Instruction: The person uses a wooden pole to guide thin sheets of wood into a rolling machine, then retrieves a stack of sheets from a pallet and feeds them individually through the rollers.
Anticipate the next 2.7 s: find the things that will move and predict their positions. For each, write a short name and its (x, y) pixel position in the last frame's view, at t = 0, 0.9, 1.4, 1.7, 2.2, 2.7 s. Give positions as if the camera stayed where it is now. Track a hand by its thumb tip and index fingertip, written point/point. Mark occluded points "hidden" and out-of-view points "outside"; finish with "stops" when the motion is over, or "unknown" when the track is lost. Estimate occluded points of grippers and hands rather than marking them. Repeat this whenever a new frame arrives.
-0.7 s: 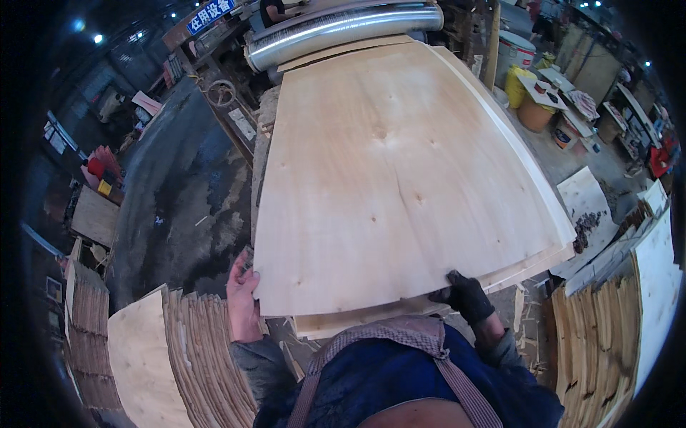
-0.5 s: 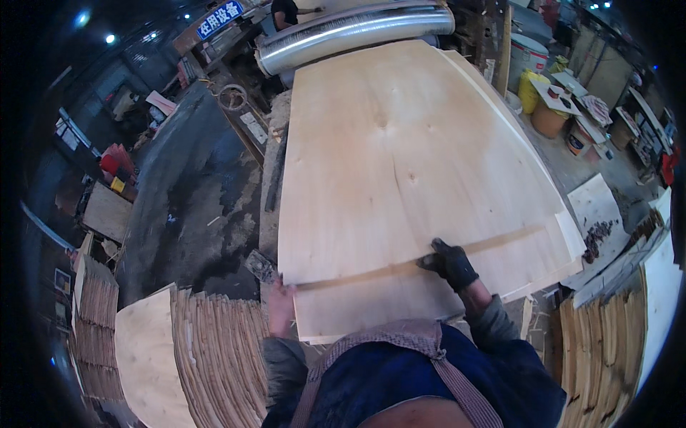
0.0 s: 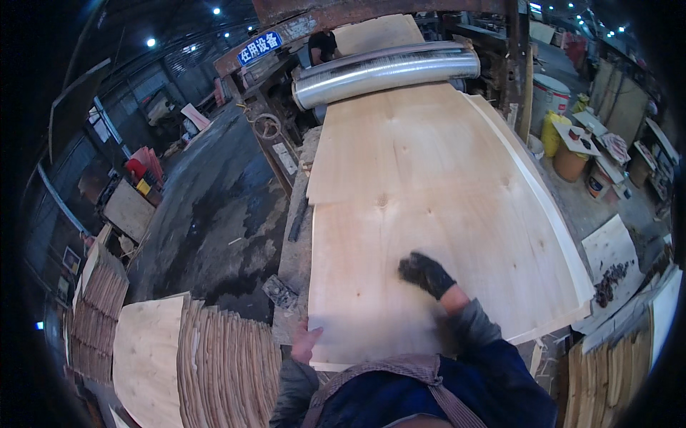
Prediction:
tan veneer sheet with small knots: (423, 251) (416, 213) (413, 156) (403, 131) (403, 131) hidden
white veneer sheet with a brown mark: hidden (509, 330) (509, 330) (432, 250) (415, 237) (412, 181)
left hand: (321, 330)/(315, 316) (293, 308)/(287, 292) (327, 332)/(310, 321) (310, 329)/(305, 316) (280, 311)/(274, 286) (324, 328)/(308, 314)
right hand: (415, 258)/(407, 255) (453, 322)/(449, 328) (424, 228)/(421, 225) (417, 316)/(409, 309) (464, 350)/(452, 357) (438, 258)/(431, 257)

